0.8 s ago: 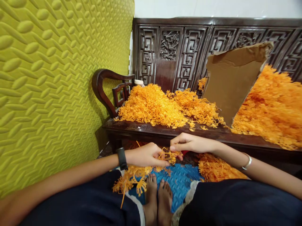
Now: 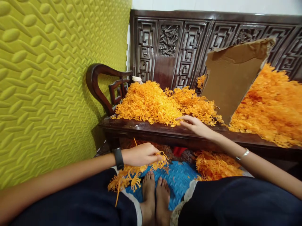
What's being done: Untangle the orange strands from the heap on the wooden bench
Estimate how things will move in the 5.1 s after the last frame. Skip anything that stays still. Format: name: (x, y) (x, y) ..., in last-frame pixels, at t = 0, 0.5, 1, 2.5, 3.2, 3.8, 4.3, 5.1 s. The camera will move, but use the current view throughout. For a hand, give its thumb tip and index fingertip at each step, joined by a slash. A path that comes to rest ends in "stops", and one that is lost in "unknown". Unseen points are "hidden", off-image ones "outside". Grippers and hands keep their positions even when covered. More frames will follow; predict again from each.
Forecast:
tangled bunch of orange strands: (134, 172) (136, 170) (134, 174) (145, 166) (143, 175) (136, 168) (145, 162) (143, 168)
left hand: (164, 158)/(150, 162) (161, 146)/(153, 155) (166, 165)/(152, 169) (167, 139)/(164, 150) (176, 163)/(166, 169) (162, 151)/(151, 158) (160, 137)/(155, 144) (171, 150)/(163, 155)
right hand: (179, 124)/(175, 122) (164, 144)/(169, 149) (177, 169)/(181, 169) (165, 153)/(170, 156) (188, 168)/(195, 171) (192, 141)/(197, 146) (183, 120)/(184, 121) (177, 158)/(184, 159)

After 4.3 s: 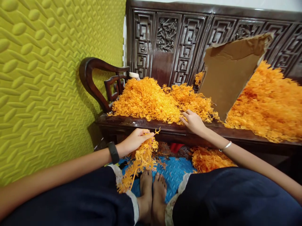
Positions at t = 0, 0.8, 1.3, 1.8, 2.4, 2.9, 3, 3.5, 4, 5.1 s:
tangled bunch of orange strands: (142, 158) (140, 164) (136, 158) (140, 160) (142, 164) (135, 159) (136, 160) (148, 156) (151, 158) (147, 172)
left hand: (157, 134)/(151, 141) (167, 146)/(160, 151) (152, 131)/(152, 139) (150, 131)/(153, 137) (165, 139)/(159, 148) (152, 130)/(149, 140) (152, 130)/(150, 140) (153, 124)/(156, 132) (161, 125)/(163, 131) (172, 161)/(166, 159)
right hand: (180, 117)/(181, 118) (173, 154)/(181, 155) (180, 119)/(183, 120) (163, 135)/(165, 141) (161, 145)/(169, 154) (180, 124)/(185, 127) (181, 118)/(186, 122) (167, 121)/(178, 129) (152, 139)/(158, 138) (182, 158)/(192, 156)

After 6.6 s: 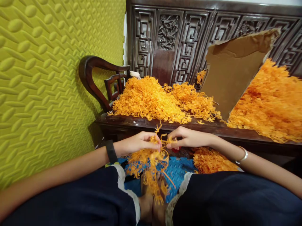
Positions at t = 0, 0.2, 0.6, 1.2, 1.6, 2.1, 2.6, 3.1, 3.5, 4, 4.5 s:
tangled bunch of orange strands: (150, 163) (150, 169) (151, 171) (156, 174) (157, 178) (157, 178) (140, 160) (144, 154) (149, 155) (143, 162) (140, 157)
small orange sprig: hidden hidden hidden hidden hidden (192, 156) (193, 123) hidden hidden hidden hidden
small orange sprig: hidden hidden hidden hidden hidden hidden hidden hidden hidden (170, 146) (188, 128)
left hand: (162, 147)/(161, 147) (165, 160)/(160, 159) (170, 161)/(163, 160) (175, 168)/(167, 167) (179, 170)/(170, 169) (179, 168)/(172, 168) (159, 138)/(154, 140) (155, 129)/(153, 131) (160, 128)/(157, 132) (164, 150)/(159, 152) (155, 134)/(151, 138)
right hand: (169, 149)/(175, 152) (175, 154)/(183, 158) (183, 160)/(193, 162) (190, 164)/(200, 166) (194, 165)/(205, 170) (196, 166)/(207, 170) (191, 127)/(194, 131) (176, 116)/(175, 115) (154, 140)/(162, 137) (170, 154)/(180, 159) (186, 132)/(184, 134)

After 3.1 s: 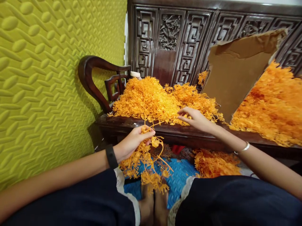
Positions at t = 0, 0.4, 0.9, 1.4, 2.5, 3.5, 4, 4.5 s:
tangled bunch of orange strands: (145, 158) (151, 160) (144, 168) (141, 162) (147, 160) (133, 165) (148, 161) (153, 158)
small orange sprig: hidden hidden (173, 150) (190, 130) hidden hidden hidden hidden
left hand: (157, 132)/(154, 134) (162, 132)/(159, 135) (166, 155)/(161, 157) (157, 138)/(152, 142) (156, 123)/(156, 126) (158, 144)/(152, 147) (158, 130)/(157, 138) (152, 122)/(160, 129)
right hand: (178, 118)/(177, 117) (156, 144)/(164, 140) (173, 160)/(183, 164) (188, 135)/(185, 136) (160, 149)/(155, 143) (194, 152)/(198, 156) (181, 116)/(179, 106) (156, 145)/(167, 146)

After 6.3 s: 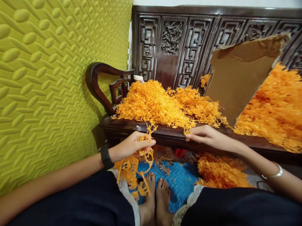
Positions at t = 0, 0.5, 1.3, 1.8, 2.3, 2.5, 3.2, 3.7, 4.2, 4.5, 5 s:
tangled bunch of orange strands: (136, 162) (146, 163) (151, 165) (149, 163) stops
small orange sprig: (186, 132) (187, 112) (192, 111) hidden hidden hidden hidden hidden hidden hidden hidden
left hand: (157, 142)/(149, 151) (159, 133)/(157, 140) (162, 130)/(163, 136) (158, 128)/(159, 134) (157, 128)/(158, 134) stops
right hand: (188, 137)/(192, 143) (186, 111)/(191, 115) (191, 111)/(194, 113) (188, 109)/(188, 110) (167, 121)/(168, 122) (167, 123)/(169, 124) (169, 127)/(168, 129) (169, 128)/(168, 129) (169, 128)/(168, 128) stops

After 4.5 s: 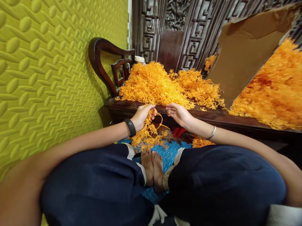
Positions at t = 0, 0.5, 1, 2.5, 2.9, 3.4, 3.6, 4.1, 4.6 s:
tangled bunch of orange strands: (148, 133) (149, 133) (148, 133) (150, 134) (150, 133) (154, 131) (153, 129) (150, 129) (150, 130)
left hand: (155, 106)/(155, 110) (156, 106)/(156, 110) (155, 105)/(156, 109) (156, 104)/(158, 110) (157, 103)/(160, 109) (157, 97)/(166, 103) (154, 97)/(164, 101) (147, 100)/(155, 106) (157, 105)/(151, 115)
right hand: (168, 105)/(168, 106) (169, 105)/(169, 106) (169, 106)/(169, 106) (166, 106)/(166, 108) (164, 102)/(166, 116) (160, 113)/(165, 121) (162, 115)/(166, 121) (155, 126)/(154, 126) (171, 121)/(172, 121)

